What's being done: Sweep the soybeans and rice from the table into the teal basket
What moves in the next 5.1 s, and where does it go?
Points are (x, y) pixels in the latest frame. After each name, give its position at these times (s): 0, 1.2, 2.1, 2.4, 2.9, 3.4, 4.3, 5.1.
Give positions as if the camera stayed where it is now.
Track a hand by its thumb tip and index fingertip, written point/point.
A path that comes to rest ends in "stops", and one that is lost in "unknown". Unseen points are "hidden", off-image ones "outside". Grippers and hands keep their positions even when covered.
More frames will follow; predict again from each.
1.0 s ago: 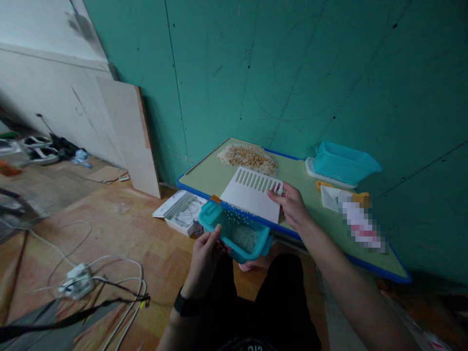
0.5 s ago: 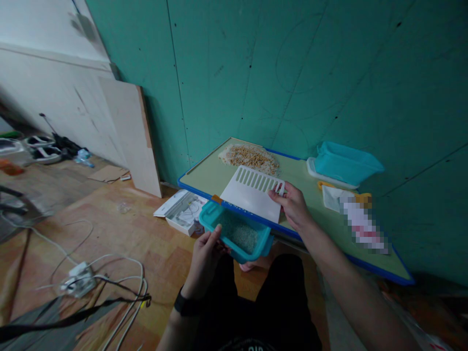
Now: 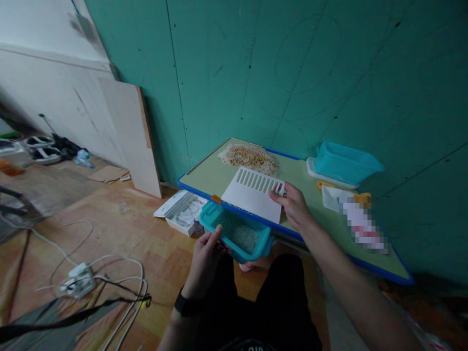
white slotted plastic scraper: (254, 194) (307, 198) (257, 189) (250, 194) (250, 194) (276, 187) (269, 187) (248, 192)
right hand: (267, 191)/(272, 187) (320, 199)/(325, 193) (269, 187)/(274, 183) (262, 190)/(267, 187) (263, 190)/(268, 186) (290, 189)/(296, 184) (280, 186)/(287, 183) (260, 189)/(265, 186)

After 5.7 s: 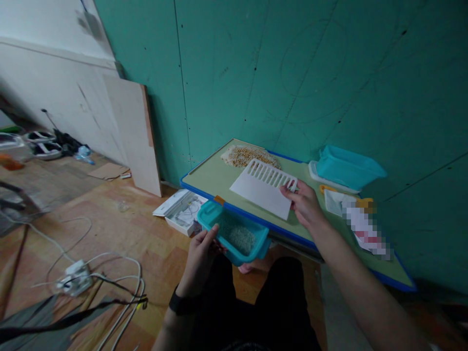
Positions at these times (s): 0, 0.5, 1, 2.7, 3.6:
white slotted plastic scraper: (264, 188) (262, 178) (245, 191) (252, 192) (330, 213)
teal basket of rice: (233, 232) (232, 232) (231, 231) (230, 232) (224, 245)
left hand: (219, 226)/(217, 241) (218, 225)/(217, 240) (216, 224)/(215, 240) (215, 226)/(214, 241) (209, 243)/(203, 261)
right hand: (278, 186)/(282, 182) (272, 176)/(277, 173) (256, 189)/(262, 186) (267, 191)/(272, 189) (354, 221)/(357, 220)

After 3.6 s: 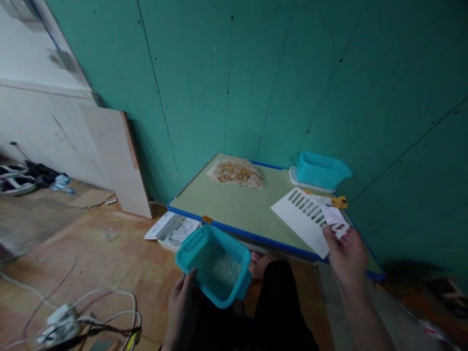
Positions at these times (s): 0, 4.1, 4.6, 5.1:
white slotted plastic scraper: (306, 219) (324, 263) (280, 178) (276, 173)
teal basket of green and yellow beans: hidden hidden (228, 326) (231, 314)
right hand: (323, 226)/(328, 223) (303, 235)/(282, 224) (292, 179)/(294, 174) (285, 173)/(284, 174)

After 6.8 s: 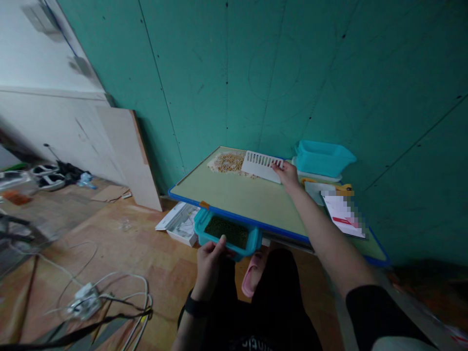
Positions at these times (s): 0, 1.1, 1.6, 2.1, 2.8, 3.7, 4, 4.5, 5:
white slotted plastic scraper: (262, 166) (260, 167) (257, 168) (253, 170) (265, 178) (257, 187) (274, 168) (273, 170) (270, 170)
left hand: (225, 237)/(224, 251) (220, 238)/(219, 252) (220, 239)/(221, 252) (220, 239)/(220, 252) (219, 233)/(217, 247) (214, 229)/(213, 244) (216, 233)/(216, 248) (217, 236)/(216, 251) (216, 237)/(217, 251)
right hand: (270, 163)/(272, 163) (267, 164)/(269, 165) (264, 165)/(266, 166) (261, 168)/(263, 167) (272, 177)/(274, 176) (269, 186)/(270, 184) (282, 166)/(285, 168) (280, 168)/(282, 168) (279, 169)/(281, 169)

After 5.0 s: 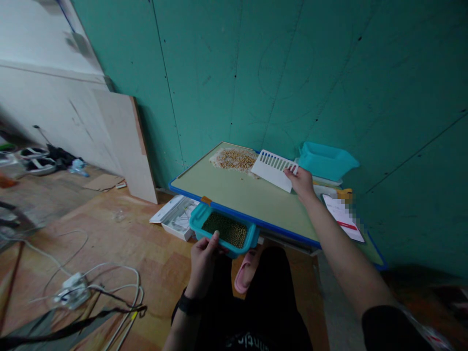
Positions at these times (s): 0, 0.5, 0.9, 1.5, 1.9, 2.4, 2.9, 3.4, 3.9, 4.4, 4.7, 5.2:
white slotted plastic scraper: (274, 170) (273, 171) (270, 172) (269, 173) (269, 173) (267, 173) (267, 172) (263, 174) (258, 176) (276, 188) (270, 194) (249, 188)
teal basket of green and yellow beans: (224, 229) (224, 230) (224, 230) (224, 230) (224, 230) (225, 230) (224, 230) (225, 230) (224, 230) (224, 229) (222, 230) (212, 225)
left hand: (218, 233)/(217, 247) (218, 233)/(218, 247) (218, 233)/(218, 247) (218, 234)/(218, 248) (218, 233)/(217, 247) (218, 234)/(218, 248) (218, 234)/(217, 248) (218, 233)/(216, 247) (218, 233)/(217, 248) (218, 233)/(217, 248) (216, 230)/(213, 244) (206, 225)/(204, 238)
right hand: (284, 169)/(285, 169) (282, 170)/(283, 170) (279, 171)/(281, 171) (278, 171)/(279, 171) (278, 171)/(280, 171) (276, 172)/(278, 171) (276, 171)/(277, 171) (272, 172)/(273, 172) (268, 176)/(269, 175) (285, 194)/(285, 194) (282, 206)/(280, 206) (262, 198)/(259, 196)

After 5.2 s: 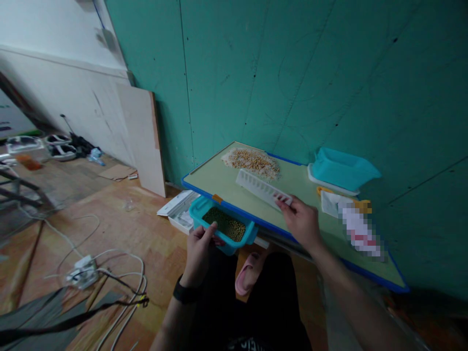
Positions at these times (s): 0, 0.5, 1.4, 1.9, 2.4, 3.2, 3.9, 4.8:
white slotted plastic scraper: (263, 190) (265, 197) (279, 176) (275, 180) (272, 180) (243, 203) (240, 179) (281, 186)
teal basket of green and yellow beans: (223, 224) (222, 226) (231, 229) stops
left hand: (218, 224)/(214, 237) (217, 223)/(213, 237) (225, 230)/(221, 244) (225, 230)/(220, 244) (226, 231)/(221, 245) (226, 222)/(221, 237) (226, 226)/(222, 240) (225, 228)/(222, 241)
right hand: (277, 202)/(273, 199) (282, 202)/(279, 201) (289, 179)/(290, 180) (286, 180)/(288, 181) (283, 181)/(285, 183) (261, 217)/(256, 215) (256, 198)/(248, 189) (293, 199)/(289, 193)

